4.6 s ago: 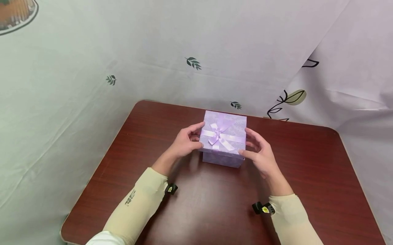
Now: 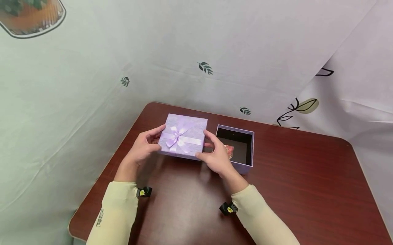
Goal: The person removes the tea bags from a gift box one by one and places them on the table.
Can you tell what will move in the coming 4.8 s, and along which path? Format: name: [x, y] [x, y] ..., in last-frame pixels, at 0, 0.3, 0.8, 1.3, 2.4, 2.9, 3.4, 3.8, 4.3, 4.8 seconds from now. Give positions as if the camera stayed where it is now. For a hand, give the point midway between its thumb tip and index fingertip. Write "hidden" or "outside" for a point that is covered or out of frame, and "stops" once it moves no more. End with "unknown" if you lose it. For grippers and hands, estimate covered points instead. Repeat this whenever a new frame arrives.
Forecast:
purple gift box lid with ribbon bow: [183, 136] [181, 137] [176, 137] [175, 139] [175, 142] [175, 143] stops
left hand: [159, 137] [157, 138] [153, 138] [153, 140] [154, 143] [154, 144] [155, 145] stops
right hand: [197, 143] [193, 144] [189, 144] [187, 145] [185, 149] [185, 149] [185, 151] stops

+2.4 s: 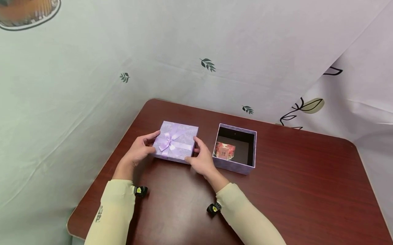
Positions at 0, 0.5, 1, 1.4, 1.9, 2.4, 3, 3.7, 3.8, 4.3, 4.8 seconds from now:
left hand: [154, 141] [154, 142] [155, 143] [155, 144] [156, 145] [156, 145] [156, 145] [159, 142] [160, 141] [166, 137] [173, 135]
right hand: [186, 148] [186, 149] [185, 150] [185, 151] [185, 152] [185, 152] [185, 153] [185, 150] [185, 149] [187, 146] [193, 141]

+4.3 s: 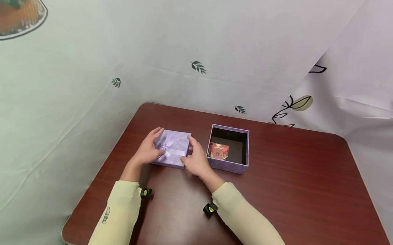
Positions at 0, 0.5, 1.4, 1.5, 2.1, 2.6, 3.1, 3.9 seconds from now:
left hand: [160, 140] [167, 137] [185, 136] [186, 136] [196, 138] [202, 140] [206, 143] [209, 145]
right hand: [181, 147] [186, 142] [212, 133] [214, 133] [221, 136] [225, 136] [228, 139] [229, 142]

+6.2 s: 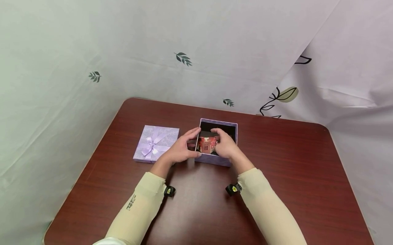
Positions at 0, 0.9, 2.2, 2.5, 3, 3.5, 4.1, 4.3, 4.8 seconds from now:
red and dark green tea bag: [208, 146] [207, 146] [208, 144] [210, 143] [212, 140] [216, 138] [219, 137] [221, 136] [226, 136]
right hand: [211, 139] [207, 143] [208, 143] [210, 141] [214, 137] [219, 135] [223, 134] [225, 134] [230, 134]

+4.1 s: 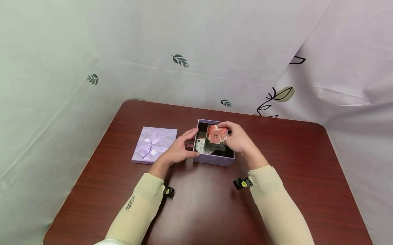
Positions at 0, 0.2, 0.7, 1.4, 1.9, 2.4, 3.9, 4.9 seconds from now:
red and dark green tea bag: [216, 137] [218, 136] [223, 136] [232, 136] [240, 137] [246, 138] [252, 141] [252, 144]
right hand: [220, 134] [222, 134] [227, 134] [237, 134] [246, 134] [251, 136] [257, 138] [257, 141]

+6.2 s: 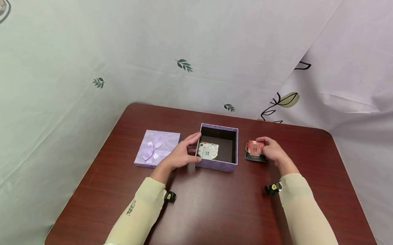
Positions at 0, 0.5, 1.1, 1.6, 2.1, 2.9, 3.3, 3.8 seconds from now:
right hand: [259, 147] [260, 147] [265, 145] [265, 140] [260, 134] [249, 132] [240, 134] [230, 138]

